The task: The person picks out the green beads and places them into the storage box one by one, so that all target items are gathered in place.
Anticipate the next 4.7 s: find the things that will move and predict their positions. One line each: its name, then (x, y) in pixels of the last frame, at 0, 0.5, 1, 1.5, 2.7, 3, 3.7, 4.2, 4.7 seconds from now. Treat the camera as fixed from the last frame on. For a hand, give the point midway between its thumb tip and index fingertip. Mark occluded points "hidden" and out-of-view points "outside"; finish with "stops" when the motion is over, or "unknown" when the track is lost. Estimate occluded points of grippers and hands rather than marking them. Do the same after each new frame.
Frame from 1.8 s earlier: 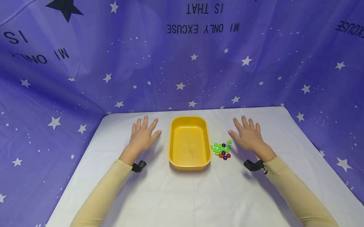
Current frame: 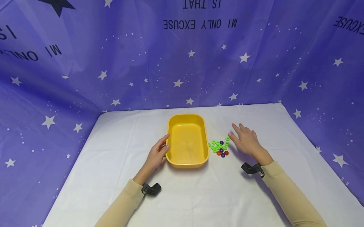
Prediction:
green ring bead: (227, 139) (227, 139) (227, 139) (227, 138) (216, 132) (204, 132) (180, 143) (178, 151) (179, 154)
right hand: (231, 129) (229, 132) (227, 137) (227, 139) (214, 132) (202, 132) (179, 144) (176, 152) (177, 155)

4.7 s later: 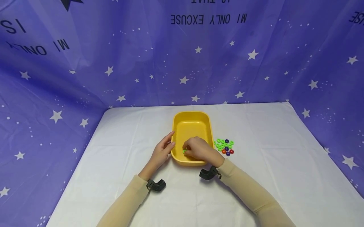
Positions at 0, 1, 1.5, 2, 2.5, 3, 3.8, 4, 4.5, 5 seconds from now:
right hand: (182, 152) (183, 152) (183, 147) (195, 137) (216, 135) (231, 137) (231, 143) stops

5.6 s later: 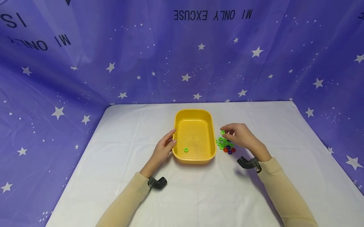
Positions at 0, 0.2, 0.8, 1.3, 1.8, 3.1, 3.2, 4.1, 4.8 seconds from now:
green ring bead: (222, 132) (215, 131) (192, 134) (183, 137) (184, 141) (185, 145) stops
right hand: (222, 133) (214, 132) (191, 136) (181, 139) (182, 143) (184, 146) (184, 146) (187, 136) (215, 128)

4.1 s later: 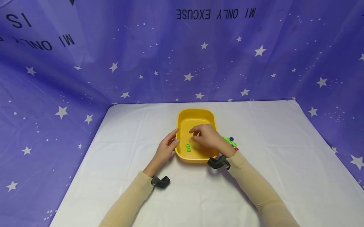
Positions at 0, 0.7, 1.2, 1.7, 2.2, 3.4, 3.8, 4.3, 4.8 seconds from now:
green ring bead: (220, 140) (220, 140) (220, 140) (220, 140) (220, 138) (220, 134) (220, 132) (220, 128) (207, 132)
right hand: (190, 136) (217, 127) (218, 134) (217, 138) (217, 140) (219, 136) (220, 133) (218, 128) (206, 133)

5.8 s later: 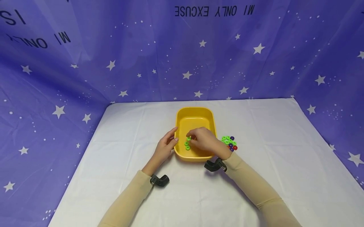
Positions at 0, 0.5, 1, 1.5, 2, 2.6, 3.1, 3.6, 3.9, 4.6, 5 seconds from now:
green ring bead: (189, 139) (190, 144) stops
right hand: (187, 140) (188, 144) (188, 146) (188, 146) (188, 147) (191, 137) (218, 131) (234, 140) (235, 142) stops

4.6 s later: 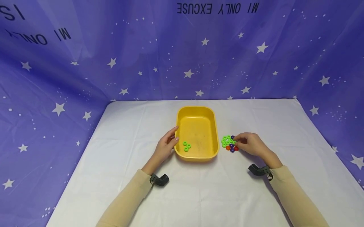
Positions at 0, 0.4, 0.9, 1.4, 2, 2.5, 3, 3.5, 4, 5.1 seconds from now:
green ring bead: (235, 143) (235, 142) (236, 139) (226, 131) (199, 131) (190, 134) (190, 138) (190, 142) stops
right hand: (235, 143) (234, 144) (236, 141) (225, 133) (199, 132) (188, 136) (188, 140) (189, 143) (189, 143) (205, 129)

